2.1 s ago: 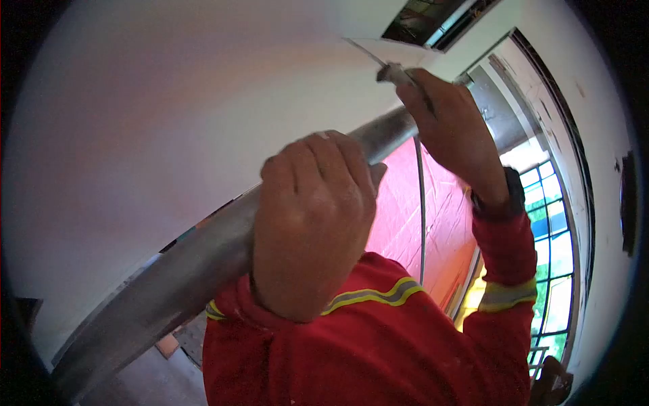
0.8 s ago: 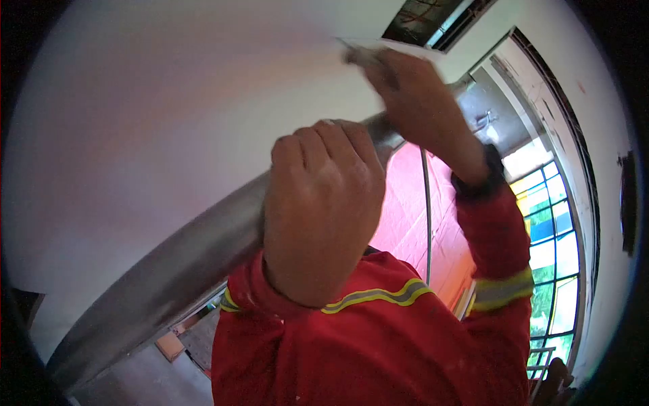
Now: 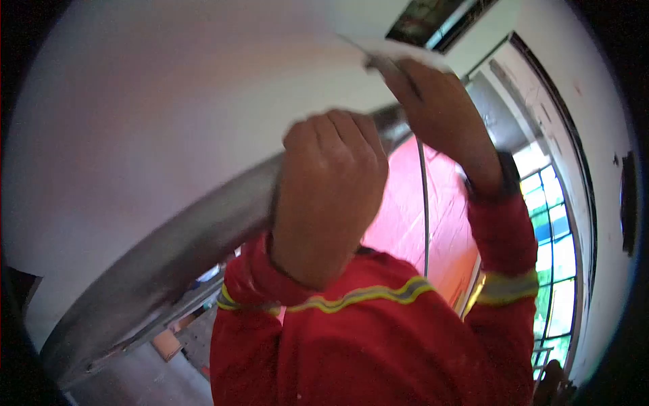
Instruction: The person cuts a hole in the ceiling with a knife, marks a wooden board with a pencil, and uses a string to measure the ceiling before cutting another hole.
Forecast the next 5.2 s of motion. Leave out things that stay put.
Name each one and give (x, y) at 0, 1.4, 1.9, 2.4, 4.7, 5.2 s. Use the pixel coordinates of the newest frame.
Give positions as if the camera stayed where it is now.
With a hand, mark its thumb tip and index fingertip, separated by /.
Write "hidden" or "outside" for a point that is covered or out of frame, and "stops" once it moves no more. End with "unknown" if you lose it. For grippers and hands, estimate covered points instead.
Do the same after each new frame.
narrow-bladed drywall saw knife: (375, 62) (337, 50) (436, 149) (477, 168) hidden hidden
left hand: (353, 141)/(333, 129) (353, 143)/(335, 138) (342, 151)/(322, 152) (328, 146)/(310, 149) (349, 128)/(333, 147) unknown
right hand: (395, 88)/(385, 74) (356, 75)/(350, 62) (455, 184)/(446, 168) (480, 177)/(473, 167) unknown

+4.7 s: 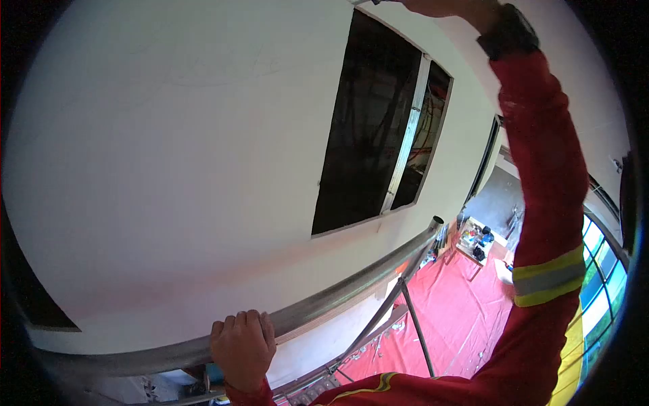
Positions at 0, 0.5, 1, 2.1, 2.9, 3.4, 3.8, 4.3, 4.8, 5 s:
narrow-bladed drywall saw knife: (377, 2) hidden hidden (374, 236) (366, 249) (356, 250) (388, 257) outside outside outside

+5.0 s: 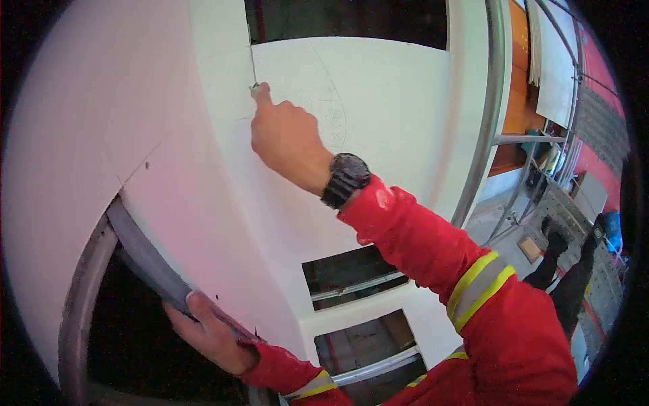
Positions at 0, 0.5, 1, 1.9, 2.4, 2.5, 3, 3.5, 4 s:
narrow-bladed drywall saw knife: (257, 87) (253, 58) (261, 88) (258, 75) (254, 67) (256, 64) (256, 65) (259, 71) (259, 78)
left hand: (185, 290)/(169, 287) (185, 290)/(169, 283) (183, 289)/(162, 287) (186, 293)/(164, 291) (185, 295)/(164, 291) (185, 297)/(162, 295) (184, 293)/(160, 297) (185, 293)/(161, 291) (184, 293)/(161, 286)
right hand: (268, 127)/(273, 98) (259, 87)/(264, 74) (266, 118)/(272, 108) (263, 105)/(269, 91) (248, 91)/(251, 83) (257, 97)/(260, 89) (259, 96)/(261, 85) (267, 101)/(270, 96) (271, 109)/(272, 101)

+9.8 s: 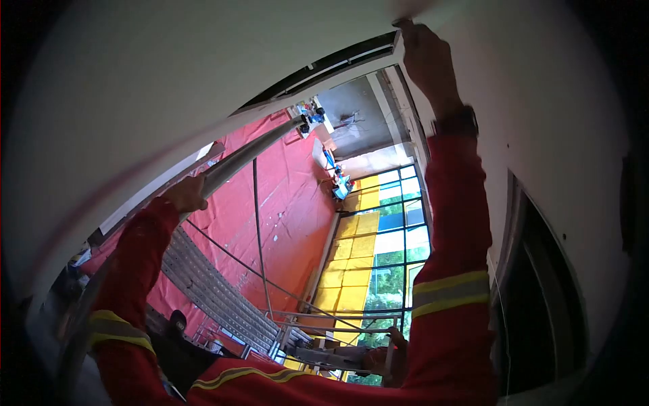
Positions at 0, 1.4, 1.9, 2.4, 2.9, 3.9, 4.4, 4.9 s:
narrow-bladed drywall saw knife: (403, 22) (404, 17) (426, 48) (412, 30) (414, 30) (416, 28) (428, 42) (405, 279)
right hand: (410, 43)/(406, 34) (407, 29)/(407, 26) (419, 54)/(414, 42) (418, 41)/(410, 30) (408, 35)/(406, 28) (421, 47)/(415, 35) (427, 51)/(424, 46) (401, 289)/(398, 286)

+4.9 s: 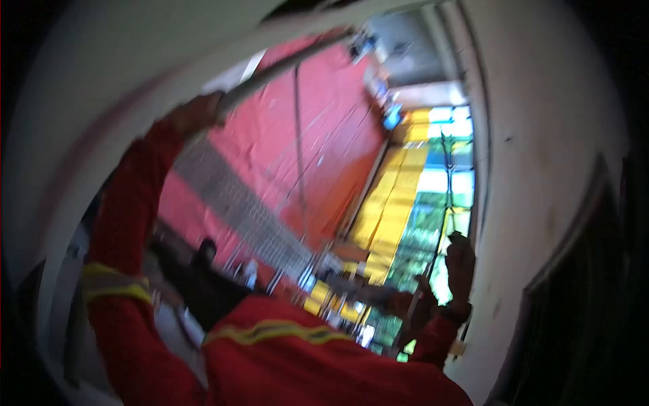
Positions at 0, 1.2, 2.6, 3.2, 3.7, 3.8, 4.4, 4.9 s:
narrow-bladed drywall saw knife: (456, 234) hidden (206, 210) (238, 233) (260, 248) (265, 258) hidden hidden
left hand: (223, 126)/(222, 98) (240, 86)/(232, 82) (292, 210)/(291, 211) (302, 274)/(305, 276) (376, 294)/(379, 297) (375, 298)/(376, 299) (314, 317)/(312, 315) (311, 322)/(310, 322)
right hand: (450, 245)/(447, 240) (219, 187)/(216, 182) (209, 213)/(204, 210) (217, 177)/(209, 179) (263, 247)/(259, 247) (268, 257)/(263, 258) (248, 283)/(244, 289) (248, 287)/(249, 297)

